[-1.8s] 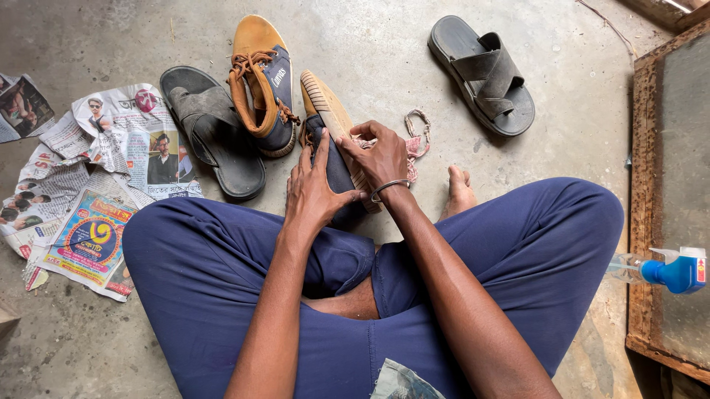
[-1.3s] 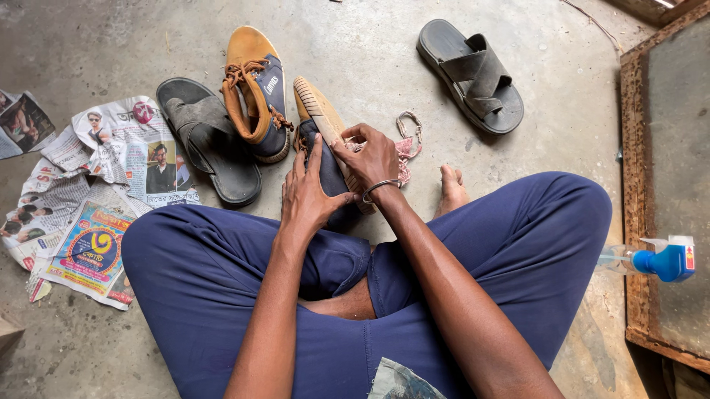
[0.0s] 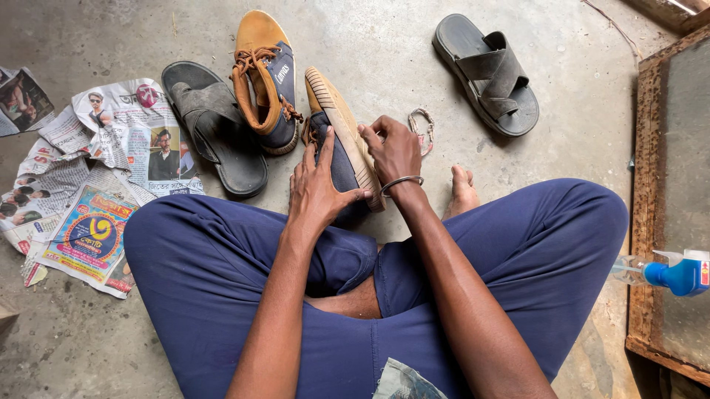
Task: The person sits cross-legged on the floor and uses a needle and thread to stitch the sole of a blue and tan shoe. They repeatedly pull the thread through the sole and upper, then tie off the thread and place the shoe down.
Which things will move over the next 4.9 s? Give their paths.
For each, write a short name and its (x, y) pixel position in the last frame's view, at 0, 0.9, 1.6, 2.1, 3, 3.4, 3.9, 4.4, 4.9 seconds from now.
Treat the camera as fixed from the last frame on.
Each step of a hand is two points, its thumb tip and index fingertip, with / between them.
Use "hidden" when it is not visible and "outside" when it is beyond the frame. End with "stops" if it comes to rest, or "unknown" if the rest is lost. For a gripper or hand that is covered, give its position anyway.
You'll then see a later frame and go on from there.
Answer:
pink and white twisted cloth strip: (424, 144) (421, 144) (416, 150) (418, 146) (413, 152) stops
right hand: (360, 127)/(371, 139) (347, 147)/(359, 146) (346, 142)/(358, 142) (348, 141)/(361, 137) (345, 140)/(357, 134) (341, 138)/(358, 137) (351, 143)/(356, 134) (342, 139)/(358, 138) (341, 137)/(361, 141)

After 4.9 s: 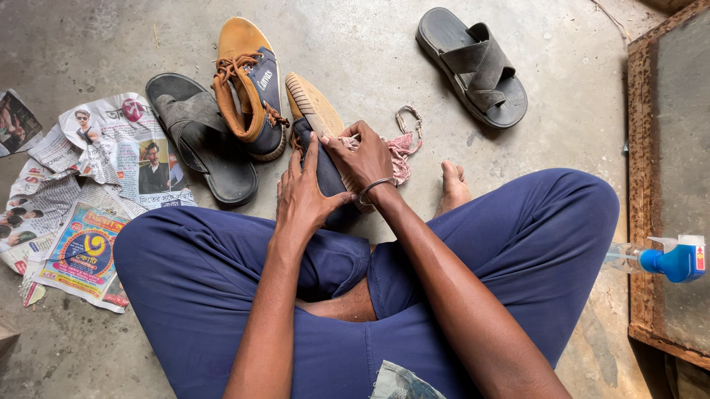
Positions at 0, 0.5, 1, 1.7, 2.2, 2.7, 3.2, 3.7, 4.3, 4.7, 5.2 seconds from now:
pink and white twisted cloth strip: (399, 152) (377, 171) (409, 142) (355, 161) (408, 143) (374, 171) (368, 173) (368, 173) (377, 178) stops
left hand: (358, 201)/(312, 132) (364, 202)/(313, 132) (361, 202)/(312, 134) (361, 201)/(312, 134) (358, 200)/(313, 132) (343, 158)/(305, 124) (321, 147)/(323, 144) (322, 147)/(324, 152) (321, 148)/(333, 165) (320, 154)/(322, 146) (326, 150)/(328, 156)
right hand: (325, 140)/(347, 143) (366, 121)/(360, 136) (347, 126)/(350, 116) (336, 143)/(340, 128) (339, 149)/(342, 142) (345, 137)/(345, 136) (336, 140)/(330, 146) (336, 142)/(333, 147) (335, 154)/(337, 161) (340, 146)/(342, 153) (337, 153)/(341, 160)

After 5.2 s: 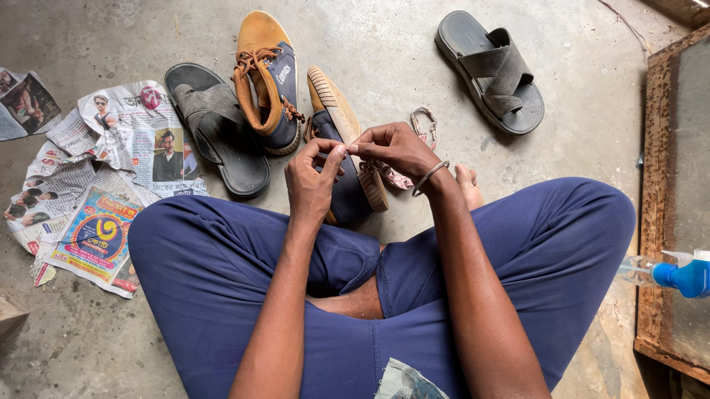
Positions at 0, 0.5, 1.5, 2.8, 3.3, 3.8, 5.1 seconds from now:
pink and white twisted cloth strip: (394, 176) (397, 178) (424, 143) stops
left hand: (343, 145)/(344, 151) (348, 150)/(348, 154) (339, 156)/(336, 134) (347, 137)/(317, 119) (347, 138)/(315, 119) (346, 137)/(316, 117) (348, 139)/(310, 122)
right hand: (354, 149)/(356, 156) (355, 163)/(353, 157) (354, 140)/(361, 135) stops

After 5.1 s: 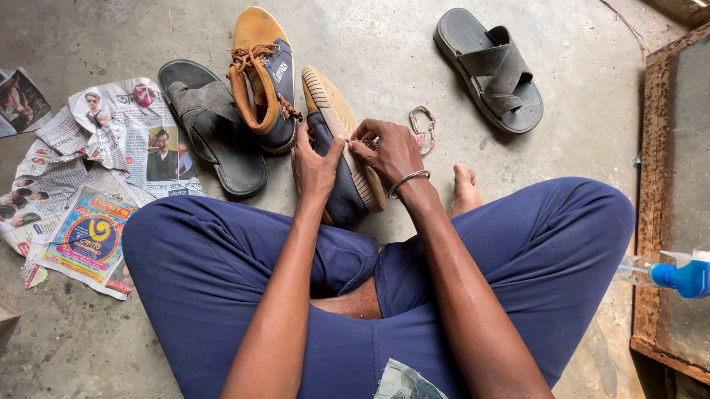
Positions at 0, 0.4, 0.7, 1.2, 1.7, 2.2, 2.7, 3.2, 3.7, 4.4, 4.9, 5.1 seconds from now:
pink and white twisted cloth strip: (422, 141) (421, 140) (421, 141) (421, 140) (386, 163) (416, 145) (386, 184) (393, 179) (391, 184) (416, 145) stops
left hand: (345, 139)/(307, 122) (346, 140)/(307, 121) (344, 134)/(307, 120) (342, 134)/(307, 117) (347, 142)/(310, 121) (329, 147)/(321, 127) (327, 146)/(317, 125) (320, 141)/(317, 123) (298, 132)/(316, 119) (314, 134)/(309, 122) (314, 132)/(311, 120) (317, 132)/(315, 120)
right hand: (352, 144)/(359, 140) (353, 142)/(360, 141) (352, 142)/(359, 142) (353, 143)/(358, 140) (388, 118)/(382, 119) (355, 143)/(356, 132) (357, 168)/(357, 161) (382, 155)/(374, 153) (348, 137)/(352, 146) (334, 153)/(355, 131) (335, 148)/(356, 136) (339, 148)/(359, 137)

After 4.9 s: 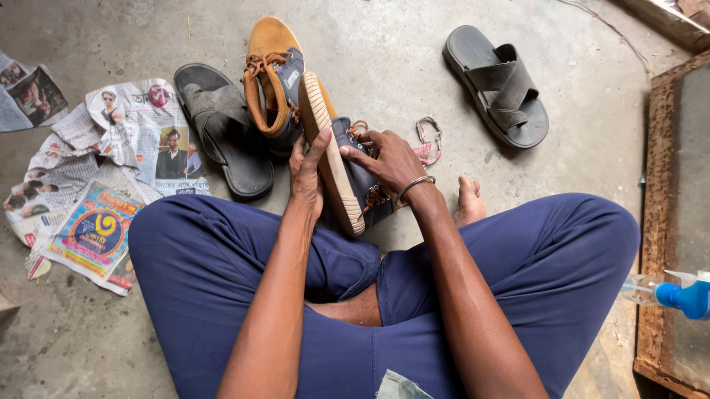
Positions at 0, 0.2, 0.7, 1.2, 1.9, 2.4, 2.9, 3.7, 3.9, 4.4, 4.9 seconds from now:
pink and white twisted cloth strip: (423, 153) (424, 151) (404, 189) (372, 139) (413, 196) (447, 184) (404, 170) (460, 182) (433, 183) (421, 195) (422, 191)
left hand: (324, 135)/(320, 124) (327, 135)/(325, 123) (345, 150)/(308, 131) (348, 145)/(303, 133) (344, 143)/(320, 125) (193, 149)/(206, 140) (329, 160)/(320, 161) (93, 146)/(92, 145) (179, 141)/(180, 134) (318, 170)/(300, 145) (327, 179)/(305, 142)
right hand: (344, 151)/(364, 140) (347, 152)/(367, 142) (397, 136)/(383, 123) (379, 130)/(369, 137) (373, 148)/(384, 156) (493, 93)/(478, 114) (328, 166)/(334, 164) (513, 122)/(508, 145) (444, 152)/(444, 154) (392, 165)/(393, 155) (402, 156)/(392, 141)

